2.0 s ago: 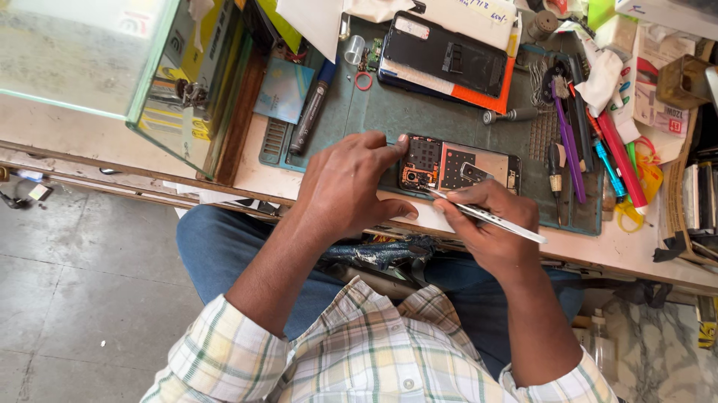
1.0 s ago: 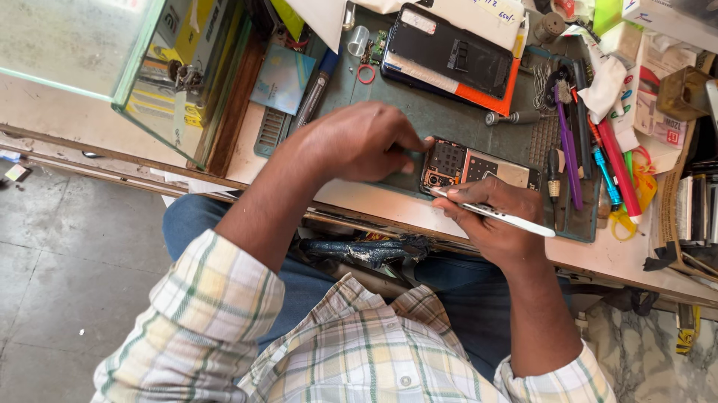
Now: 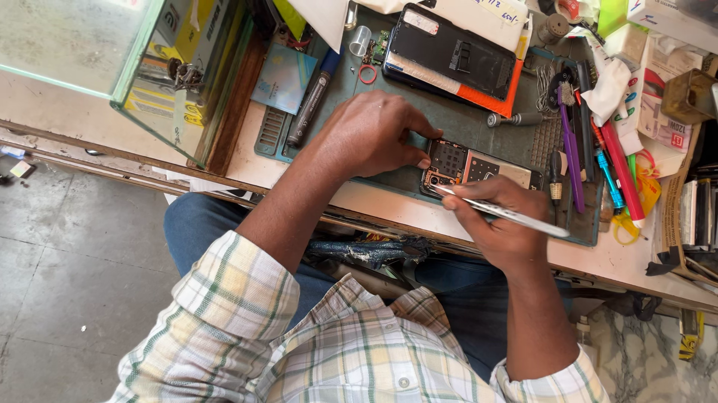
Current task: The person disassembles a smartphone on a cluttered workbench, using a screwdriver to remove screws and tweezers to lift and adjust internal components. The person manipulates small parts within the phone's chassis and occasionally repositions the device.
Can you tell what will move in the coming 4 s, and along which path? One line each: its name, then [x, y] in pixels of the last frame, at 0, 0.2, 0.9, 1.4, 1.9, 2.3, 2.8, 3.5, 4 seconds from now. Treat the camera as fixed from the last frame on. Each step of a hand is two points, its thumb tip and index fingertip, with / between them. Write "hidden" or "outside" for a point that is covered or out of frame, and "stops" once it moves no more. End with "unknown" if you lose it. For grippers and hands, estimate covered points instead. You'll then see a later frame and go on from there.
metal tweezers: [500, 212] [504, 210] [504, 218] [504, 216] [504, 219] [500, 215] [498, 220] [514, 237] [497, 190]
left hand: [423, 162]/[433, 133] [425, 164]/[436, 132] [424, 163]/[436, 133] [424, 163]/[434, 132] [424, 163]/[436, 131] [425, 164]/[436, 129] [421, 163]/[434, 130] [437, 232]/[418, 223] [416, 242]/[413, 141]
right hand: [448, 200]/[460, 193] [455, 204]/[468, 191] [456, 204]/[465, 195] [455, 203]/[465, 194] [454, 204]/[465, 198] [452, 201]/[461, 194] [450, 202]/[462, 199] [464, 236]/[473, 222] [442, 182]/[447, 172]

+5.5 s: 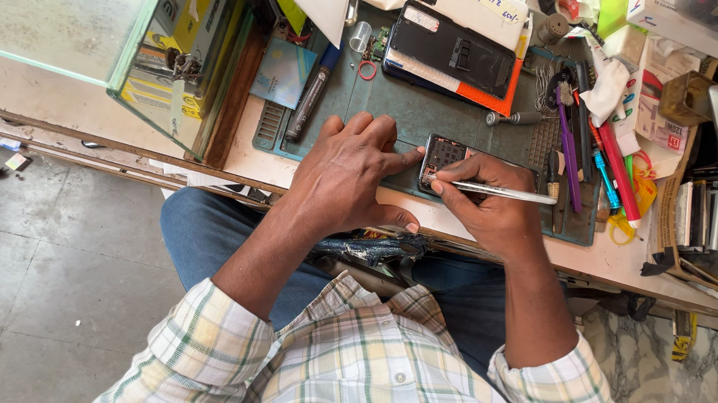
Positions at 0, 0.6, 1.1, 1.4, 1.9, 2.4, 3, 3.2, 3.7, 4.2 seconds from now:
metal tweezers: [494, 190] [493, 190] [495, 189] [494, 189] [494, 194] [492, 190] [528, 147] [537, 129] [493, 150] [495, 155]
left hand: [409, 245]/[417, 156] [409, 245]/[416, 157] [410, 244]/[417, 155] [410, 242]/[417, 155] [409, 246]/[416, 154] [410, 244]/[418, 155] [415, 235]/[419, 154] [423, 213]/[411, 156] [431, 199]/[400, 157] [434, 198]/[400, 155]
right hand: [436, 183]/[444, 180] [436, 189]/[443, 183] [437, 187]/[446, 182] [436, 189]/[446, 185] [438, 191]/[447, 189] [433, 181]/[443, 177] [467, 142]/[473, 134] [487, 128]/[488, 115] [445, 161]/[451, 151] [443, 161]/[450, 152]

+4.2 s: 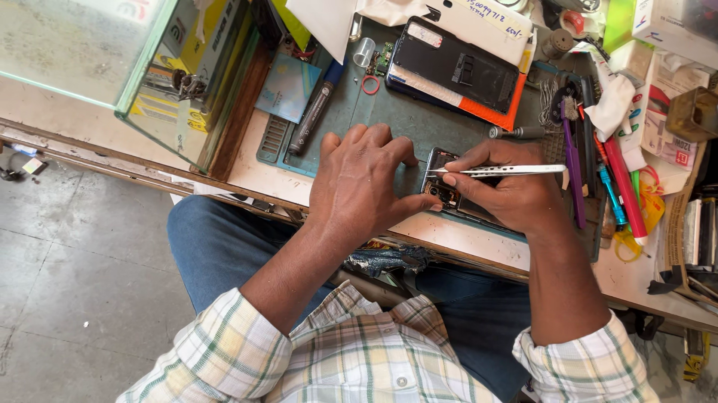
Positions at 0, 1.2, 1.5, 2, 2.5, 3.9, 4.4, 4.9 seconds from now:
opened smartphone: [475, 189] [475, 189] [475, 189] [479, 189] [482, 193] [529, 198] [526, 194] [526, 193]
metal tweezers: [498, 171] [554, 168] [556, 86] [537, 197] [547, 179] [584, 230] [591, 240] [577, 222]
small camera lens cover: hidden [506, 164] [502, 83] [487, 81] stops
left hand: [438, 213]/[404, 171] [436, 207]/[404, 170] [437, 208]/[409, 169] [418, 178]/[411, 165] [410, 173]/[411, 170] [525, 258]/[502, 150] [524, 247]/[496, 150] [509, 245]/[514, 174]
right hand: [446, 177]/[454, 168] [508, 172]/[525, 164] [519, 84]/[532, 79] [496, 238]/[517, 202] [499, 207]/[523, 181] [572, 223]/[522, 170] [564, 219]/[515, 171] [561, 225]/[521, 166]

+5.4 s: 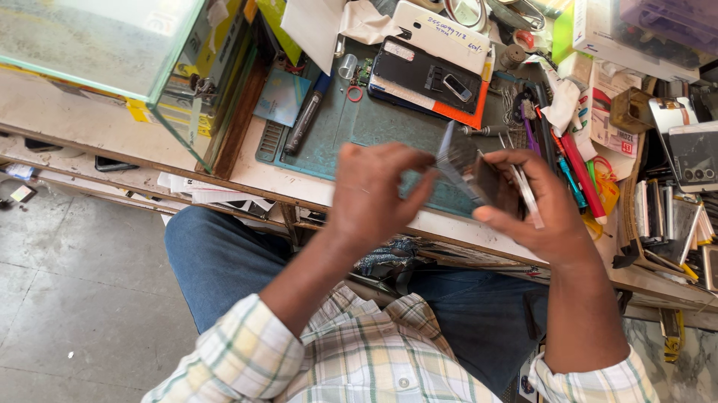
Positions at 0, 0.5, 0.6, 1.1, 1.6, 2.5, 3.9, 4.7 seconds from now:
opened smartphone: [480, 176] [455, 174] stops
metal tweezers: [522, 182] [492, 170] [491, 169] [523, 143] [481, 151] [480, 150] [474, 156] [472, 159]
left hand: [432, 174]/[433, 169] [403, 153]/[399, 152] [400, 150]/[397, 147] [395, 147]/[386, 132] [405, 165]/[396, 139] [406, 170]/[397, 143] [406, 181]/[396, 144] [408, 182]/[398, 143]
right hand: [479, 216]/[487, 163] [459, 208]/[467, 163] [458, 206]/[463, 162] [491, 133]/[475, 119] [442, 153]/[441, 145] [436, 157]/[437, 150] [435, 162]/[439, 155] [434, 163]/[442, 157]

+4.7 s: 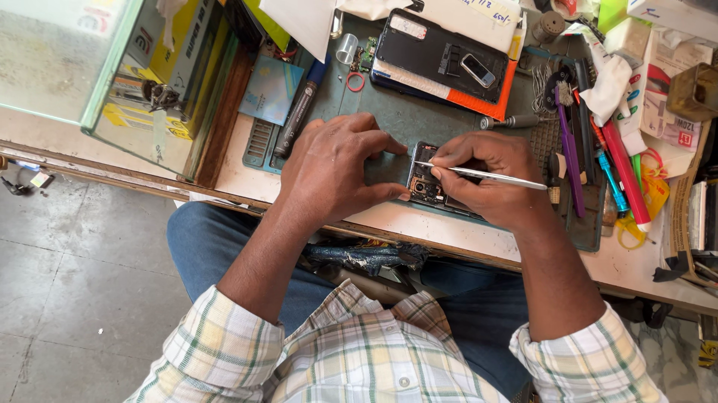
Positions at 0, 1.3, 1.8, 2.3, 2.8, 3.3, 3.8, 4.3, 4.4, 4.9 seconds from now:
metal tweezers: [480, 174] [475, 181] [479, 189] [477, 180] [479, 172] [478, 175] [478, 178] [469, 143] [465, 147] [461, 137]
left hand: [405, 199]/[396, 154] [397, 197]/[393, 162] [394, 184]/[402, 165] [394, 184]/[399, 162] [395, 187]/[395, 162] [393, 185]/[395, 161] [390, 186]/[392, 163] [386, 189]/[393, 155] stops
right hand: [436, 177]/[445, 171] [429, 186]/[438, 178] [430, 197]/[437, 189] [429, 187]/[438, 179] [427, 180]/[436, 175] [426, 183]/[435, 175] [421, 186]/[429, 175] [419, 173]/[427, 160] [422, 177]/[433, 157] [422, 171]/[432, 152]

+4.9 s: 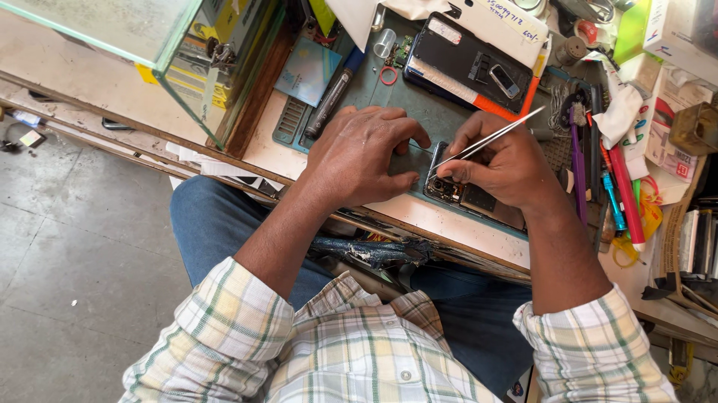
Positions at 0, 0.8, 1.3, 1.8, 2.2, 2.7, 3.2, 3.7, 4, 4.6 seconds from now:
metal tweezers: [489, 139] [499, 163] [499, 157] [508, 144] [509, 148] [511, 149] [498, 154] [501, 153] [499, 142] [497, 115]
left hand: [407, 180]/[418, 146] [420, 185]/[431, 143] [420, 187]/[425, 146] [416, 187]/[426, 146] [418, 181]/[422, 148] [420, 136]/[397, 146] [410, 150]/[404, 137] stops
right hand: [446, 168]/[458, 150] [443, 177]/[462, 168] [448, 171]/[458, 167] [452, 159]/[461, 160] [459, 152]/[471, 145] [469, 157]/[469, 146] [448, 166]/[453, 157] [448, 160]/[454, 153] [448, 154]/[458, 136] [451, 141]/[470, 124]

